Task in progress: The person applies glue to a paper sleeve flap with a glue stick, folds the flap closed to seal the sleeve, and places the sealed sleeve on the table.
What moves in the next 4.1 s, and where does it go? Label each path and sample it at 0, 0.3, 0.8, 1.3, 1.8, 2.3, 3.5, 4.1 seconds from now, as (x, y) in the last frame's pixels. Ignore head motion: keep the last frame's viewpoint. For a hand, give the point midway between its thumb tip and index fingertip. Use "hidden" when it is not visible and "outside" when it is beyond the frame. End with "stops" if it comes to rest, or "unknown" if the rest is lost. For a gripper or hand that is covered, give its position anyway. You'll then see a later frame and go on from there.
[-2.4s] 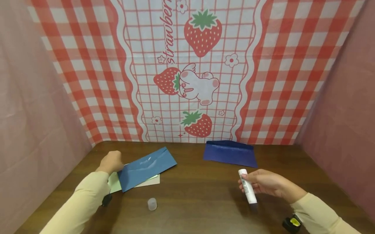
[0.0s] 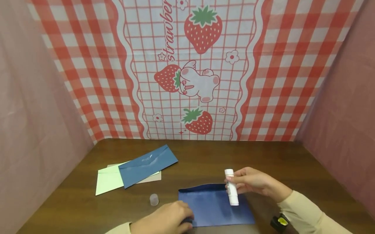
white glue stick: (231, 187) (219, 185) (198, 180) (188, 182) (196, 181) (216, 181) (226, 173) (193, 181)
right hand: (228, 181) (217, 178) (197, 177) (189, 179) (197, 179) (216, 178) (226, 173) (194, 178)

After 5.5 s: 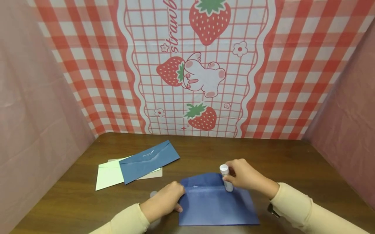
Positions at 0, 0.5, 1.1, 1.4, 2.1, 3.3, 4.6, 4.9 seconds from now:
white glue stick: (226, 178) (191, 177) (199, 177) (207, 177) (225, 178) (206, 178) (235, 175) (241, 170)
left hand: (184, 205) (184, 205) (185, 204) (185, 205) (185, 204) (185, 205) (186, 202) (189, 194)
right hand: (225, 175) (192, 175) (200, 175) (207, 175) (225, 175) (206, 176) (235, 173) (242, 164)

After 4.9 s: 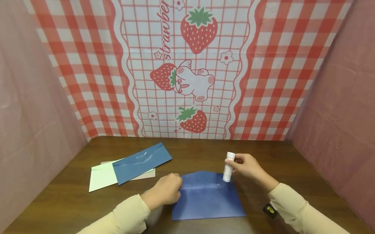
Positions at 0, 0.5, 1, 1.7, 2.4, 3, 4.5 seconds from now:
white glue stick: (229, 167) (220, 168) (220, 166) (210, 183) (205, 185) stops
left hand: (181, 190) (193, 173) (192, 177) (193, 186) (198, 185) (189, 185) (201, 187)
right hand: (229, 162) (221, 162) (219, 159) (208, 178) (205, 180) stops

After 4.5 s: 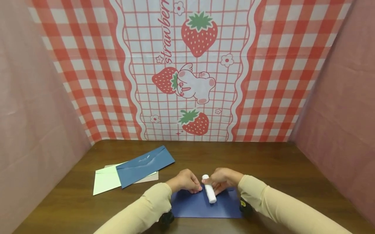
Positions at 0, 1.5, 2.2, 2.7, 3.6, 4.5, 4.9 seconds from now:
white glue stick: (209, 189) (219, 187) (213, 180) (207, 174) (193, 180) stops
left hand: (203, 189) (207, 187) (203, 186) (196, 173) (195, 179) (194, 178) (194, 181)
right hand: (208, 183) (217, 181) (212, 174) (212, 167) (210, 177) stops

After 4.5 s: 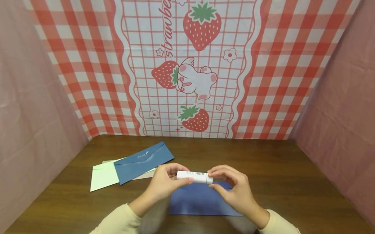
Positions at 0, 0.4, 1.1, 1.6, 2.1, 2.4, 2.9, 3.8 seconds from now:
white glue stick: (195, 177) (195, 180) (194, 178) (192, 178) (201, 176) (203, 177) (199, 180) (198, 180)
translucent glue stick cap: hidden hidden hidden (149, 195) (149, 195) (150, 194) (180, 173) (186, 172)
left hand: (195, 176) (195, 180) (194, 178) (195, 178) (170, 176) (157, 193) (182, 172) (188, 170)
right hand: (212, 179) (210, 178) (210, 180) (197, 180) (204, 178) (206, 180) (202, 182) (202, 182)

